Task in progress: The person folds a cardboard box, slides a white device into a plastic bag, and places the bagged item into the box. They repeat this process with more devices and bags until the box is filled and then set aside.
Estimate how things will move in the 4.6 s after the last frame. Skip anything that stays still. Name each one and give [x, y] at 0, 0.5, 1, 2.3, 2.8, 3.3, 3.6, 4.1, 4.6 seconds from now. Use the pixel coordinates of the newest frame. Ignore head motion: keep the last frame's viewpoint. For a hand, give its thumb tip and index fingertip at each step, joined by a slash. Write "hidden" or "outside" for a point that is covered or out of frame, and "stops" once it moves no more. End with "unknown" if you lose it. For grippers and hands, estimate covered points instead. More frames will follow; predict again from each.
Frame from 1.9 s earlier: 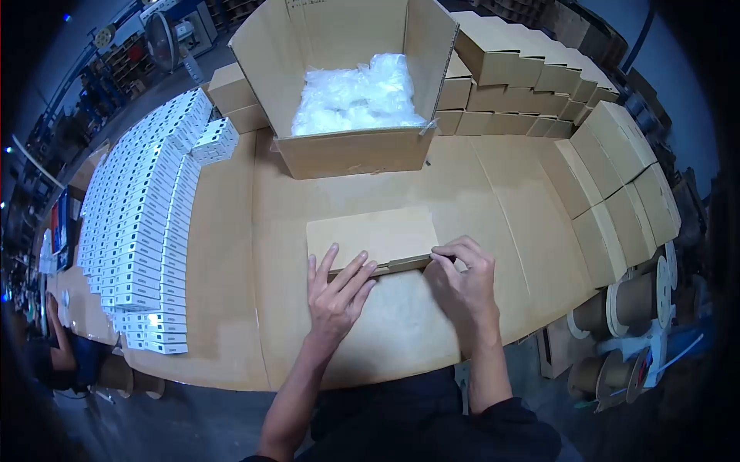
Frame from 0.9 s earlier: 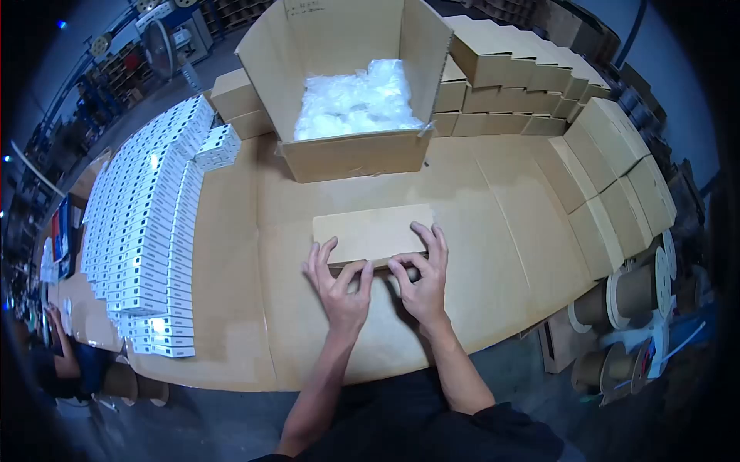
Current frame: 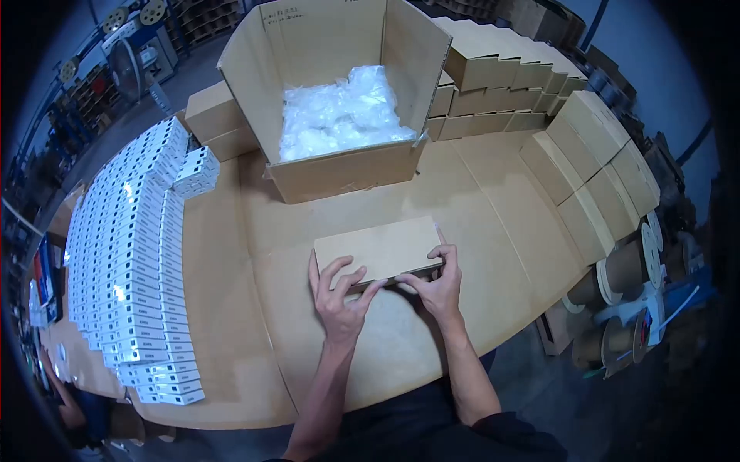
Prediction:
small brown cardboard box: [378, 253] [377, 257] [585, 234] [632, 186] stops
small brown cardboard box: [467, 55] [467, 55] [467, 55] [467, 55] [467, 55] [462, 42] [483, 16] [468, 207] [371, 299]
left hand: [378, 284]/[360, 272] [345, 292]/[335, 274] [562, 226]/[566, 194] [619, 164]/[625, 147] [539, 63]/[528, 41] [467, 51]/[441, 48] [492, 44]/[458, 21] [417, 246]/[411, 213] [294, 309]/[281, 287]
right hand: [397, 276]/[430, 254] [418, 281]/[446, 236] [601, 274]/[627, 258] [644, 218]/[657, 209] [588, 131]/[596, 116] [496, 49]/[493, 49] [520, 41]/[512, 36] [464, 265]/[474, 249] [411, 354]/[397, 338]

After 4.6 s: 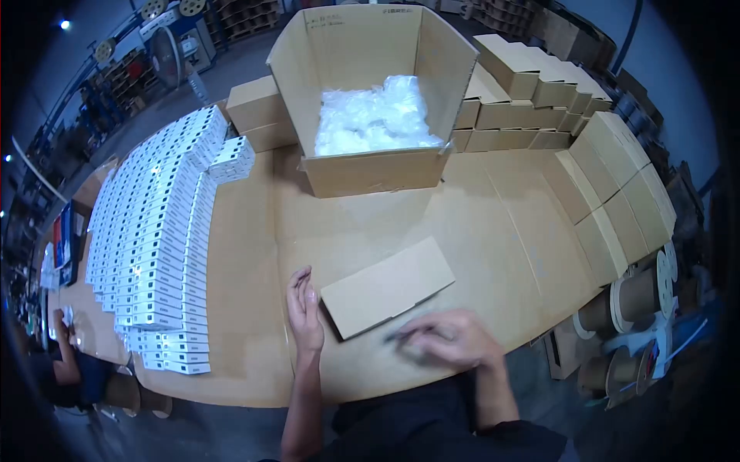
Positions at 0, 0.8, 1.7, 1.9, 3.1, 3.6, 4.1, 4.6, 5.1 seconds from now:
small brown cardboard box: [387, 289] [373, 277] [391, 197] [393, 194] [392, 188] stops
small white boxed device: hidden hidden hidden hidden [218, 167] [217, 162] [232, 165] [412, 59] [379, 59]
clear plastic bag: hidden hidden hidden hidden hidden hidden hidden [352, 105] [364, 84]
left hand: [313, 292]/[303, 271] [319, 271]/[309, 267] [371, 214]/[344, 183] [351, 201]/[336, 199] [238, 199]/[227, 184] [227, 178]/[220, 158] [238, 202]/[234, 186] [350, 112]/[348, 103] [351, 72]/[343, 76]
right hand: [418, 346]/[407, 328] [419, 286]/[428, 257] [419, 207]/[434, 180] [432, 189]/[443, 176] [278, 196]/[268, 173] [246, 169]/[235, 144] [238, 184]/[229, 172] [414, 82]/[401, 78] [380, 86]/[375, 74]

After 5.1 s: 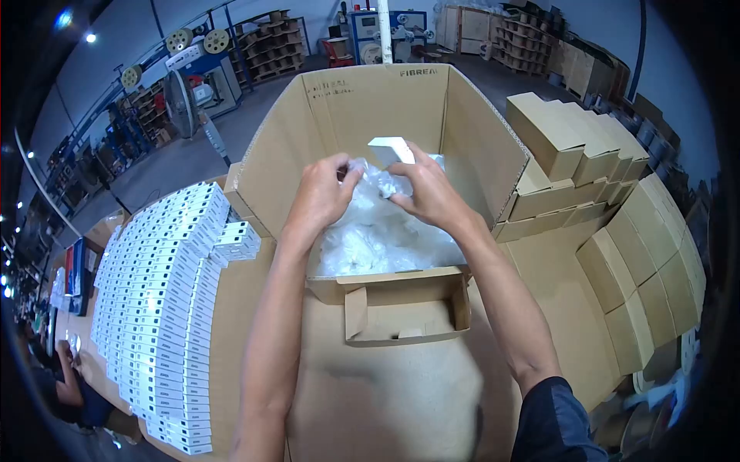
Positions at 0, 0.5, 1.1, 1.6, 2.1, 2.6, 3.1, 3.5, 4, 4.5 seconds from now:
small white boxed device: [393, 155] [430, 257] [409, 435] [411, 449] [427, 442] [416, 436] [414, 422] [425, 439] [358, 453] [357, 435]
clear plastic bag: [375, 185] [381, 285] [362, 439] [371, 452] [380, 429] [368, 431] [362, 428] [374, 434] [378, 437] [369, 435]
left hand: [358, 169]/[349, 172] [333, 261]/[342, 270] [349, 442]/[319, 417] [359, 434]/[352, 434] [368, 430]/[371, 419] [365, 433]/[357, 419] [367, 440]/[351, 420] [381, 448]/[368, 430] [384, 446]/[369, 418] [374, 440]/[365, 418]
right hand: [396, 189]/[390, 170] [436, 264]/[420, 273] [392, 439]/[398, 429] [403, 452]/[404, 447] [409, 443]/[407, 437] [395, 442]/[400, 429] [395, 431]/[397, 427] [446, 426]/[473, 397] [403, 440]/[381, 447] [379, 440]/[368, 425]

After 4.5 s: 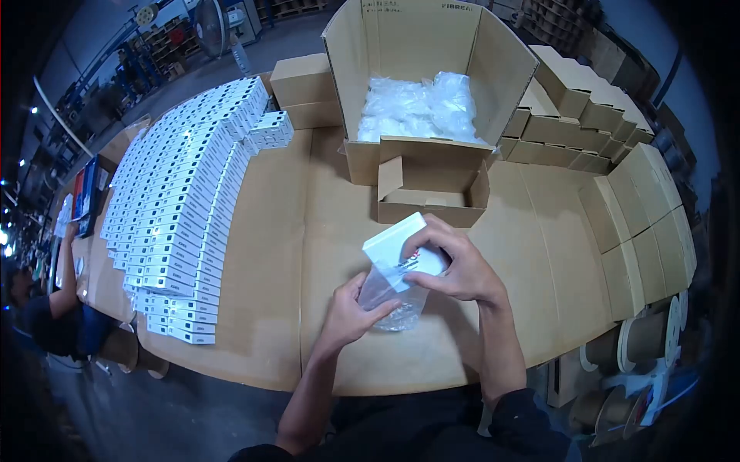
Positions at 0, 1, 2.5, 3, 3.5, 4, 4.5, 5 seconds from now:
small white boxed device: [402, 251] [403, 231] [399, 266] [369, 252] [373, 250] [383, 267] [386, 275] [391, 277]
clear plastic bag: [393, 299] [390, 298] [380, 312] [374, 305] [368, 302] [377, 293] [386, 277] [391, 275]
left hand: [398, 303]/[390, 281] [392, 299]/[381, 271] [362, 287]/[361, 281] [351, 271]/[346, 267] [337, 267]/[340, 263] [345, 268]/[352, 267] [363, 274]/[359, 256] [365, 261]/[378, 255]
right hand: [413, 282]/[407, 256] [423, 239]/[444, 228] [410, 253]/[423, 244] [403, 287]/[405, 265] [405, 274]/[404, 268] [416, 273]/[414, 266] [416, 260]/[416, 258] [405, 281]/[410, 254]

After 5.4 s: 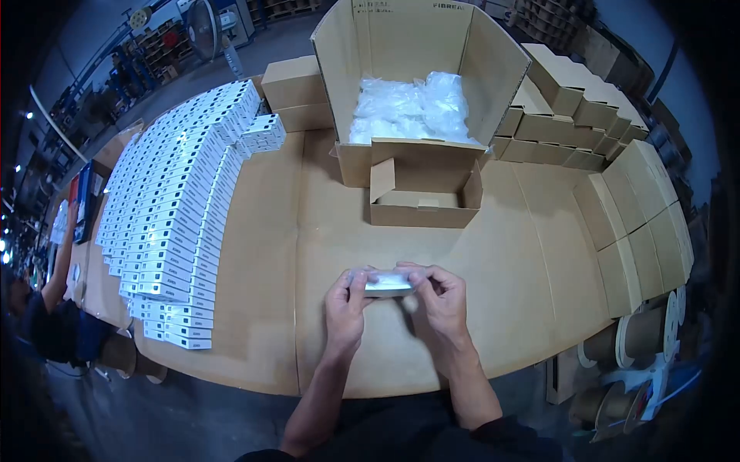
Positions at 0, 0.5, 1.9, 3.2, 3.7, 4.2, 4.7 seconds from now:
small white boxed device: [386, 283] [383, 283] [470, 182] [470, 191] stops
clear plastic bag: [386, 281] [383, 280] [470, 183] [471, 192] stops
small white boxed device: hidden hidden hidden [253, 134] [255, 144] [305, 150] [482, 72]
left hand: [359, 273]/[371, 270] [344, 266]/[357, 273] [393, 243]/[380, 203] [260, 147]/[253, 125] [254, 151]/[254, 140] [301, 190]/[299, 166] [441, 121]/[453, 102]
right hand: [408, 281]/[403, 276] [398, 293]/[396, 274] [473, 191]/[480, 190] [278, 143]/[272, 120] [277, 141]/[268, 116] [307, 158]/[298, 155] [479, 79]/[465, 75]

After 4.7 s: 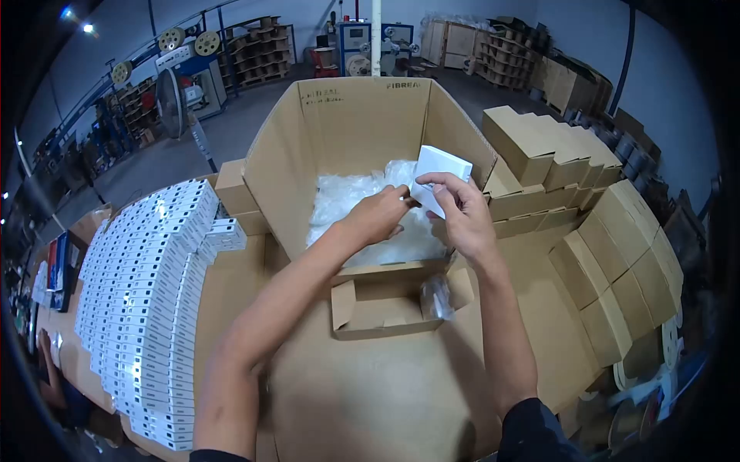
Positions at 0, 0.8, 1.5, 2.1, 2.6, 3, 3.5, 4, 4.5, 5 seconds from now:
small white boxed device: [441, 179] [398, 169] [386, 203] [410, 355] [421, 401] [413, 398] [419, 393] [417, 378] [438, 368] [356, 395]
clear plastic bag: [402, 210] [369, 184] [349, 206] [370, 396] [377, 408] [386, 420] [369, 392] [373, 392] [369, 404] [369, 406]
left hand: [400, 228]/[412, 205] [362, 170]/[357, 174] [325, 169]/[317, 180] [371, 389]/[363, 380] [281, 400]/[277, 384] [380, 414]/[372, 410] [294, 388]/[288, 364] [351, 395]/[335, 381] [370, 418]/[359, 403] [374, 416]/[359, 392]
right hand: [437, 188]/[421, 185] [377, 174]/[378, 182] [369, 222]/[381, 231] [403, 380]/[395, 376] [399, 417]/[397, 411] [399, 421]/[401, 418] [406, 412]/[405, 411] [398, 398]/[397, 398] [449, 382]/[470, 355] [392, 403]/[371, 405]

